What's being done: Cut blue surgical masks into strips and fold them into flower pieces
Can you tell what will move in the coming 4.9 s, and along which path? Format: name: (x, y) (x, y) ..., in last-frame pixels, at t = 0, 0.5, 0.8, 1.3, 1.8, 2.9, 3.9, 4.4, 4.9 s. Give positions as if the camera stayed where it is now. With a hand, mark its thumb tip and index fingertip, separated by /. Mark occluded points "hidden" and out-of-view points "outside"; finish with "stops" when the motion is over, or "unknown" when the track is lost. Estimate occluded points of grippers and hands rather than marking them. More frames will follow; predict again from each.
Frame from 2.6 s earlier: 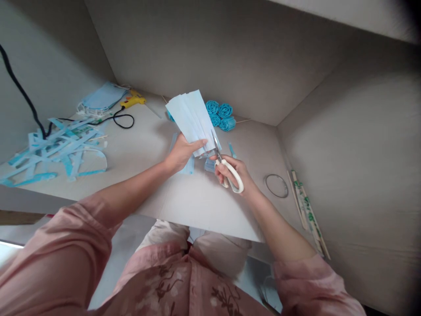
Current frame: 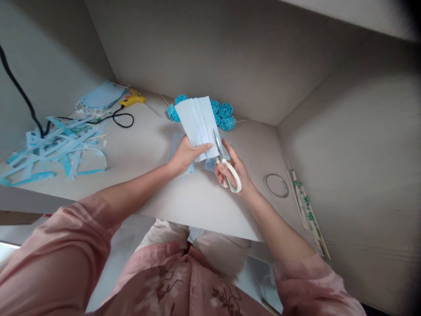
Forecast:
blue and white pleated mask sheet: (198, 127) (197, 127) (195, 129) (199, 132) (201, 134) (199, 137) (204, 142) (204, 143) (200, 146)
left hand: (214, 144)/(209, 134) (212, 139)/(208, 132) (210, 137)/(205, 129) (213, 142)/(207, 132) (213, 141)/(208, 132) (210, 137)/(203, 131) (215, 144)/(208, 135) (213, 140)/(209, 134) (210, 138)/(199, 117)

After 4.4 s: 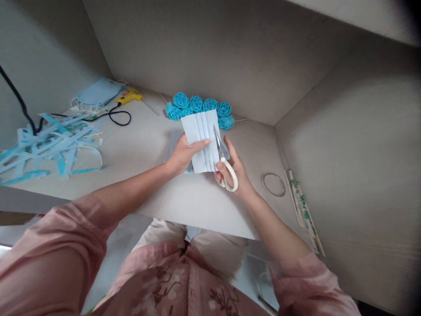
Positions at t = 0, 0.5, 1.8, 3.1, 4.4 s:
blue and white pleated mask sheet: (202, 141) (198, 144) (203, 150) (202, 154) (201, 158)
left hand: (211, 139)/(207, 132) (208, 137)/(198, 115) (213, 142)/(203, 121) (208, 136)/(198, 117) (211, 142)/(202, 121)

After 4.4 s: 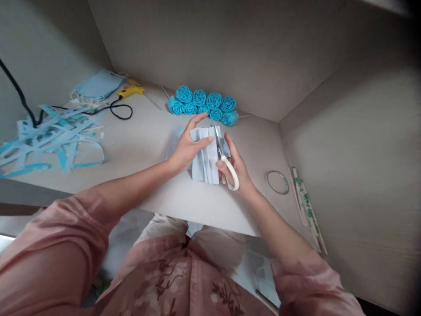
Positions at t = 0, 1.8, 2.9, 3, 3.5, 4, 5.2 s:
blue and white pleated mask sheet: (205, 154) (200, 151) (214, 140) (212, 141) (212, 140) (220, 137) (214, 145)
white-handled scissors: (223, 160) hidden (260, 157) stops
left hand: (215, 137)/(207, 115) (209, 133)/(199, 112) (207, 128)/(203, 135) (204, 124)/(198, 134) (203, 121)/(195, 134) (213, 134)/(210, 126) (203, 135)/(206, 129)

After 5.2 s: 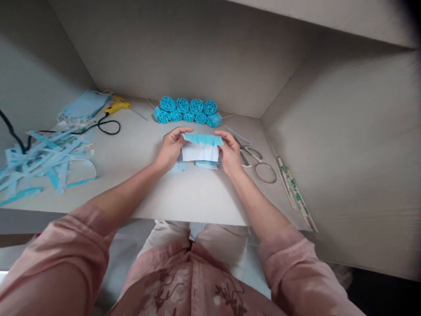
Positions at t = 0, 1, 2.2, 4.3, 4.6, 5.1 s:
blue and white pleated mask sheet: (201, 147) (208, 174) (208, 174) (208, 174) (204, 179) (208, 142)
long pale mask edge strip: (238, 135) (242, 134) (69, 123) hidden hidden hidden
left hand: (189, 138)/(191, 133) (196, 155)/(208, 159) (88, 123)/(74, 126) (177, 271)/(195, 260) (176, 184)/(189, 169) (206, 143)/(208, 130)
right hand: (217, 138)/(215, 135) (249, 134)/(255, 144) (249, 157)/(249, 143) (232, 177)/(225, 167) (214, 172)/(208, 169) (217, 128)/(213, 135)

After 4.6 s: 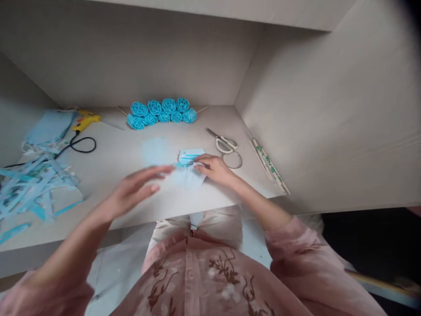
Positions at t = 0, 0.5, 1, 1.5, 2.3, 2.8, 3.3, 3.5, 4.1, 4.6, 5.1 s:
blue and white pleated mask sheet: (191, 175) (186, 141) (177, 144) (179, 147) (174, 144) (184, 136) (181, 140) (182, 141) (181, 145) (175, 143) (177, 165)
left hand: (162, 187)/(173, 170) (183, 143)/(184, 130) (172, 132)/(172, 138) (165, 135)/(168, 144) (155, 132)/(163, 138) (178, 145)/(177, 140) (176, 143)/(174, 140) (172, 142)/(172, 140) (170, 140)/(167, 138) (163, 135)/(150, 122) (181, 152)/(178, 132)
right hand: (198, 167)/(193, 165) (191, 127)/(190, 133) (192, 132)/(190, 138) (190, 135)/(197, 147) (188, 138)/(193, 151) (197, 132)/(203, 146) (195, 133)/(197, 145) (194, 136)/(193, 138) (190, 136)/(191, 128) (186, 142)/(188, 126) (179, 155)/(174, 140)

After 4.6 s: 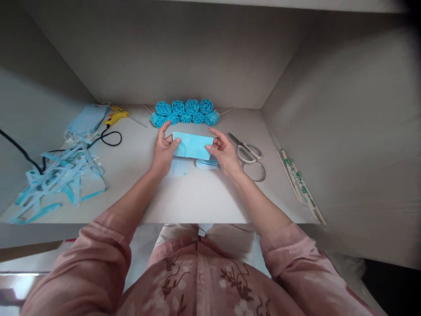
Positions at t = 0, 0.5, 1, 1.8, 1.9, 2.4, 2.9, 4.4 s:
blue and white pleated mask sheet: (193, 146) (193, 169) (197, 152) (206, 150) (206, 151) (207, 150) (206, 151) (191, 151)
left hand: (182, 138)/(171, 122) (198, 157)/(197, 135) (197, 150)/(196, 148) (200, 152)/(192, 158) (198, 150)/(192, 160) (196, 149)/(195, 152) (199, 154)/(195, 155) (185, 139)/(183, 149)
right hand: (205, 146)/(208, 129) (197, 160)/(192, 142) (203, 147)/(202, 135) (220, 135)/(219, 142) (221, 135)/(220, 142) (221, 135)/(220, 140) (222, 136)/(221, 140) (212, 140)/(204, 137)

